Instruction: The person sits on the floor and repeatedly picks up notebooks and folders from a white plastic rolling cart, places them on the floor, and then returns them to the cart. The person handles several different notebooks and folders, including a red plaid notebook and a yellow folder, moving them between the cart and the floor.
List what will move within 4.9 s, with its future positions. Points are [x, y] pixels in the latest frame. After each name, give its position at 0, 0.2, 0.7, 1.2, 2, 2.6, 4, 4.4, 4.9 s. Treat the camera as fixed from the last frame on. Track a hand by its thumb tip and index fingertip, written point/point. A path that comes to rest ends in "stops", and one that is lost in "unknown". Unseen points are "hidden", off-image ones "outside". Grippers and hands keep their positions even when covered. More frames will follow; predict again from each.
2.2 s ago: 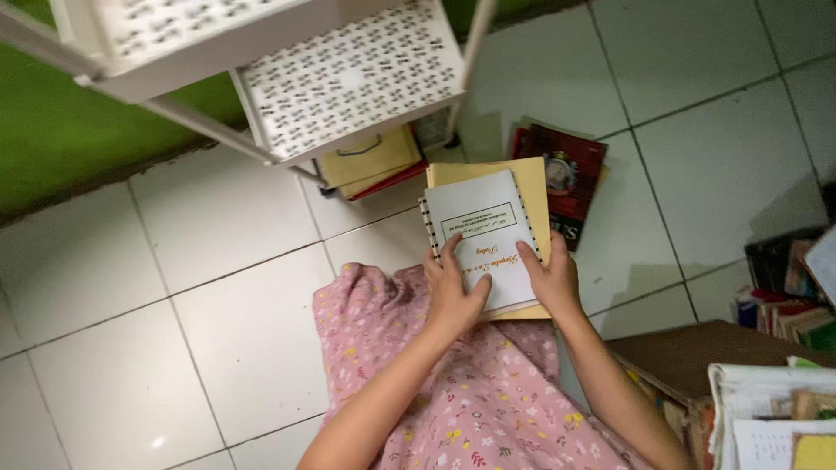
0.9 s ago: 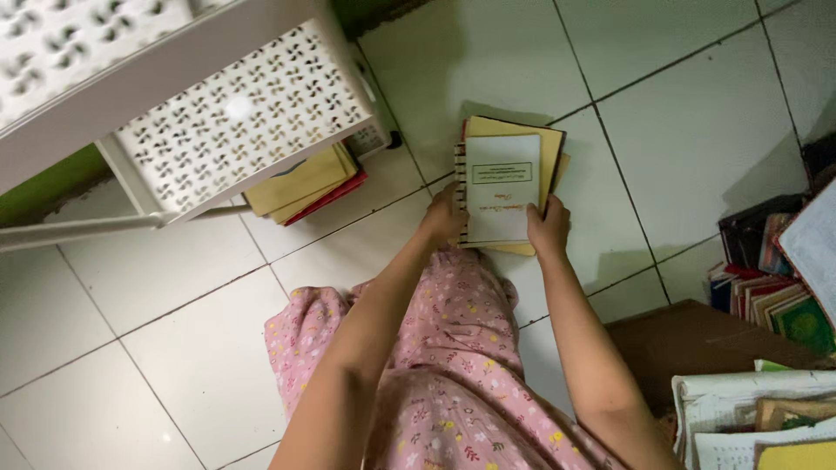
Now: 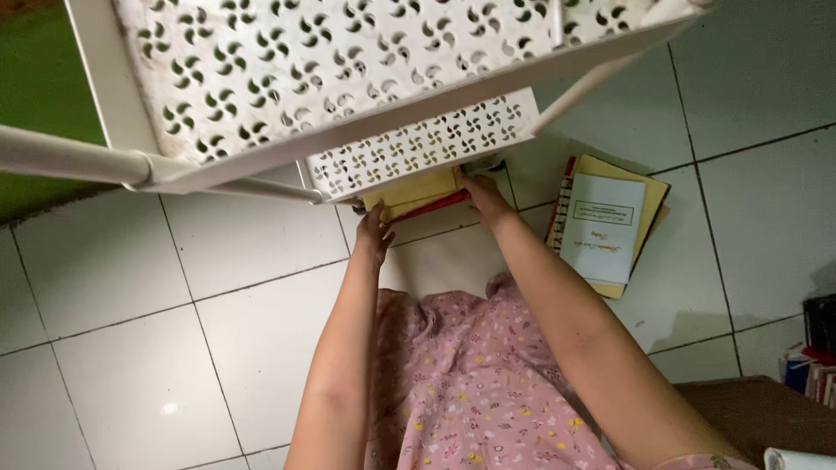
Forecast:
large yellow folder stack with red edge: [415, 193] [416, 193] [421, 193] [482, 256] [595, 231] [599, 226] [612, 231] stops
pens and teal sharpener bunch: hidden hidden hidden hidden outside outside outside outside [566, 229]
left hand: [379, 202]/[380, 206] [384, 199]/[387, 208] [391, 205]/[385, 198] [448, 312]/[439, 287] [541, 267]/[530, 250] [527, 266]/[519, 235] outside outside [576, 301]/[589, 254]
right hand: [459, 170]/[462, 176] [455, 169]/[449, 177] [465, 174]/[463, 169] [533, 301]/[535, 284] [603, 290]/[597, 281] [600, 287]/[623, 281] outside outside [586, 223]/[553, 212]

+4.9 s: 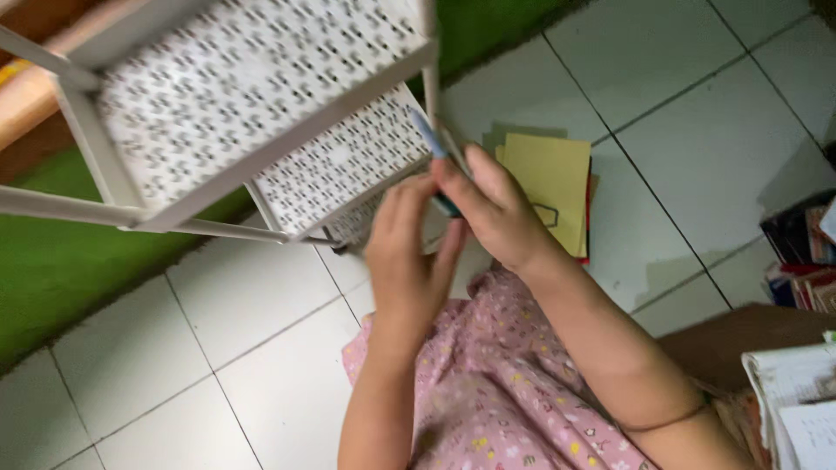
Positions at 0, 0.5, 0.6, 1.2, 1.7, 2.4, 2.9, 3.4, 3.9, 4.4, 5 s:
large yellow folder stack with red edge: [549, 189] [549, 189] [549, 189] [549, 189] [549, 189] [556, 200] [537, 207] [556, 235] [623, 252] outside outside
pens and teal sharpener bunch: [441, 176] [622, 212] [633, 224] [614, 226] [614, 220] [595, 209] stops
left hand: [460, 221]/[440, 178] [582, 260]/[565, 212] [568, 262]/[553, 223] [525, 262]/[512, 230] [520, 258]/[506, 231] [521, 220]/[502, 209] [524, 231]/[510, 226] [538, 262]/[528, 237] [525, 364]/[502, 316] outside outside
right hand: [450, 166]/[435, 170] [610, 213]/[608, 219] [622, 219]/[623, 227] [617, 228]/[613, 236] [616, 229]/[624, 232] [585, 226]/[602, 217] [562, 225]/[561, 231] [587, 256]/[578, 245] [616, 286]/[633, 229] outside outside

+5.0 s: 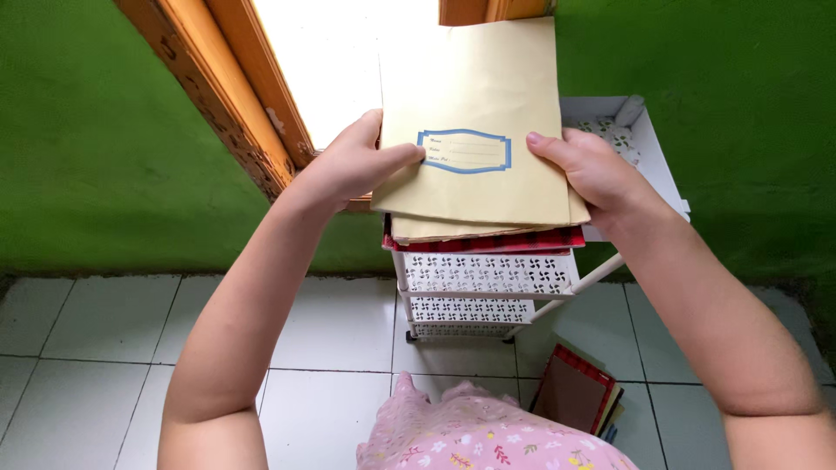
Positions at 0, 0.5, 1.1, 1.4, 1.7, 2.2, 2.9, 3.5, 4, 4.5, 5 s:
large yellow folder stack with red edge: [473, 124] [473, 135] [473, 148] [432, 168] hidden hidden hidden hidden hidden hidden hidden
red plaid and pink notebook stack: [572, 392] [572, 392] [572, 392] [572, 392] [572, 392] [586, 357] [571, 361] [560, 374] [504, 245] [460, 163] [459, 164]
left hand: [420, 151]/[405, 134] [427, 136]/[369, 68] [446, 130]/[413, 89] [444, 198]/[432, 165] [541, 362]/[550, 333] [535, 379]/[525, 349] [539, 365]/[536, 360] [521, 407]/[522, 388] [457, 306]/[453, 266] [432, 247]/[414, 200] [431, 250]/[414, 211]
right hand: [533, 135]/[524, 147] [536, 130]/[528, 114] [574, 130]/[562, 97] [727, 243]/[745, 235] [787, 321]/[804, 320] [600, 392]/[610, 393] [574, 392]/[568, 397] [572, 431]/[572, 406] [549, 300]/[547, 269] [497, 183]/[495, 180] [487, 178]/[492, 169]

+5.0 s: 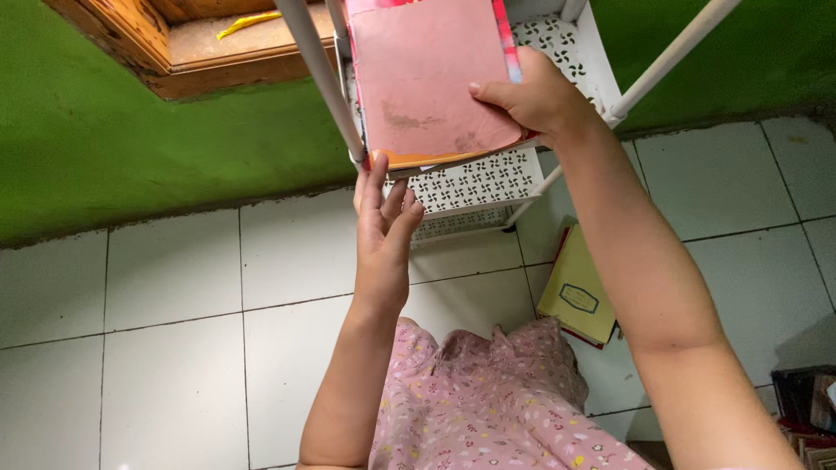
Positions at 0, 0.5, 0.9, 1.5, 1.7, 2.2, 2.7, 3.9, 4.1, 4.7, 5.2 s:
yellow notebook stack with blue label: [579, 285] [579, 285] [579, 285] [572, 279] [562, 278] [571, 270] [564, 296] [443, 183] [446, 186] [431, 184] [431, 184]
red plaid and pink notebook stack: [434, 72] [421, 90] stops
book stack with teal Tahsin Tilawah book: hidden hidden hidden hidden hidden [595, 244] [595, 244] [595, 244] [595, 244] [595, 244] [572, 267]
left hand: [414, 210]/[382, 156] [431, 224]/[365, 190] [568, 281]/[566, 244] [539, 294]/[517, 266] [538, 289]/[520, 271] [555, 282]/[546, 276] [541, 315]/[539, 309] [421, 186]/[397, 168] [416, 189]/[399, 178] [494, 241]/[490, 215] [526, 287]/[508, 269]
right hand: [476, 85]/[481, 69] [512, 125]/[542, 63] [681, 241]/[677, 230] [587, 313]/[590, 311] [577, 310]/[591, 308] [587, 294]/[584, 296] [594, 324]/[585, 313] [465, 165]/[473, 147] [463, 167]/[472, 140] [553, 246]/[574, 229] [586, 318]/[591, 329]

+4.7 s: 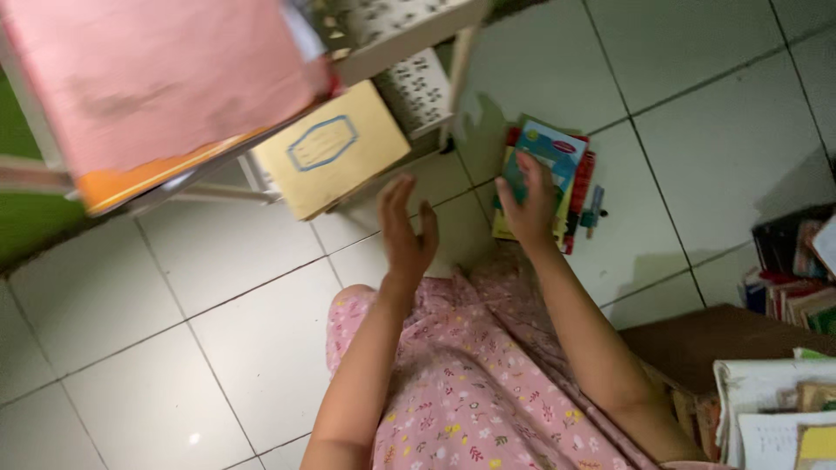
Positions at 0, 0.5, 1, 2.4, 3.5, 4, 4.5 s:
book stack with teal Tahsin Tilawah book: [546, 176] [536, 184] [543, 189] [367, 215] hidden [371, 200] [371, 200]
pens and teal sharpener bunch: [593, 211] [593, 211] [593, 211] [593, 211] [593, 211] [583, 218] [552, 216]
left hand: [423, 201]/[406, 177] [493, 218]/[472, 202] [512, 221]/[498, 216] [346, 218]/[338, 210] [357, 205]/[322, 191] [453, 232]/[433, 199] [510, 260]/[505, 228]
right hand: [499, 181]/[519, 154] [560, 235]/[569, 242] [551, 234]/[546, 241] [382, 203]/[383, 174] [428, 195]/[431, 178] [565, 229]/[603, 220] [546, 231]/[565, 218]

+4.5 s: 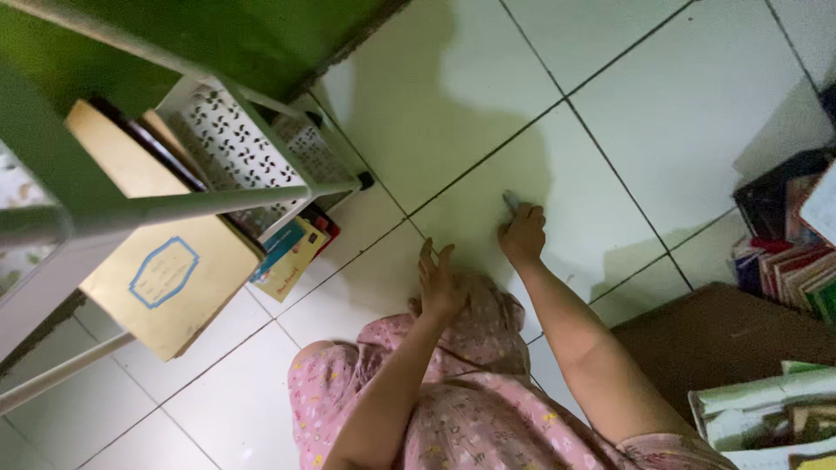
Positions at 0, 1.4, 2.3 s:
pens and teal sharpener bunch: [512, 206] outside outside
left hand: [461, 278]/[449, 245] [92, 404]/outside outside
right hand: [507, 226]/[525, 207] [33, 104]/outside outside

